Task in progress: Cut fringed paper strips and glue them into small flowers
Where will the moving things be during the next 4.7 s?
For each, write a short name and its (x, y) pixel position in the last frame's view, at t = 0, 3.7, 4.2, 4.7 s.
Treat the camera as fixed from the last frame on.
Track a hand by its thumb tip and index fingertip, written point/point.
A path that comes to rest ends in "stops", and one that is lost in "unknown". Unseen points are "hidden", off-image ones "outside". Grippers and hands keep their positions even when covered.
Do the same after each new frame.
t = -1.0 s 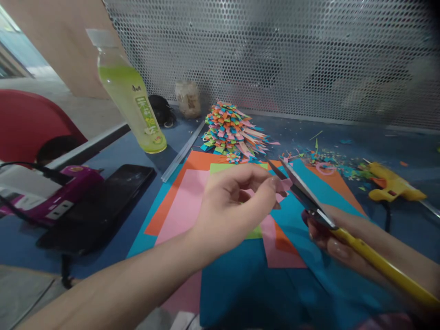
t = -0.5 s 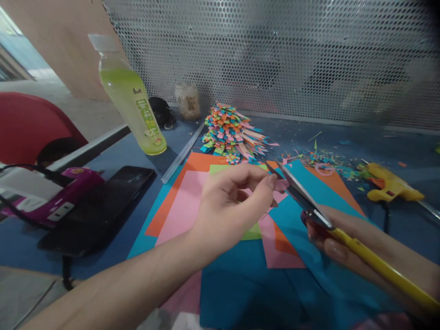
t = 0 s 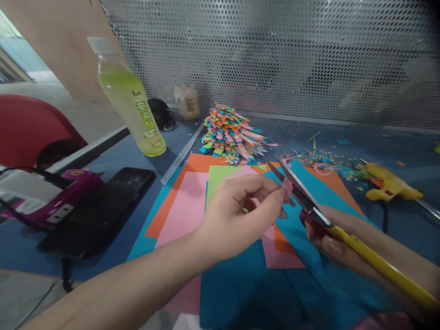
left hand: (290, 191)/(284, 213) (279, 194)/(276, 215) (270, 190)/(274, 208) (275, 190)/(274, 208)

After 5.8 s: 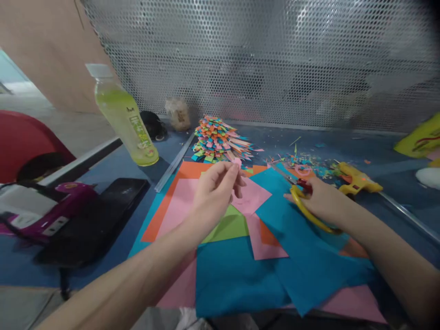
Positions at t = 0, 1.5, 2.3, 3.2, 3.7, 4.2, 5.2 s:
small round pink paper cutout: (237, 163) (236, 169) (265, 189) (272, 193) (280, 195) (273, 193) (270, 194)
left hand: (243, 163)/(244, 181) (239, 166)/(239, 184) (261, 190)/(258, 200) (270, 201)/(280, 189) (267, 202)/(280, 173) (270, 193)/(261, 177) (267, 192)/(263, 180)

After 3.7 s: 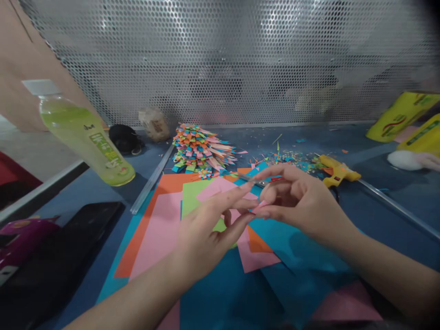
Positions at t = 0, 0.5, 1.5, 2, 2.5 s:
small round pink paper cutout: (259, 207) (254, 204) (250, 205) (250, 208) (233, 193)
left hand: (248, 215)/(254, 185) (250, 204)/(241, 187) (246, 204)/(242, 191) (252, 208)/(244, 192) (238, 191)/(234, 187)
right hand: (254, 213)/(255, 181) (252, 212)/(254, 183) (256, 204)/(254, 180) (257, 205)/(253, 184) (276, 194)/(272, 190)

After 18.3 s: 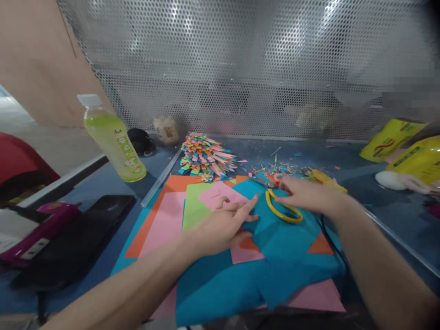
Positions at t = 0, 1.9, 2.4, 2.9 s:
scissors with yellow and red handles: (275, 194) hidden (282, 179) (271, 193)
left hand: (251, 233)/(263, 197) (224, 180)/(220, 183) (230, 191)/(224, 188) (228, 186)/(218, 184)

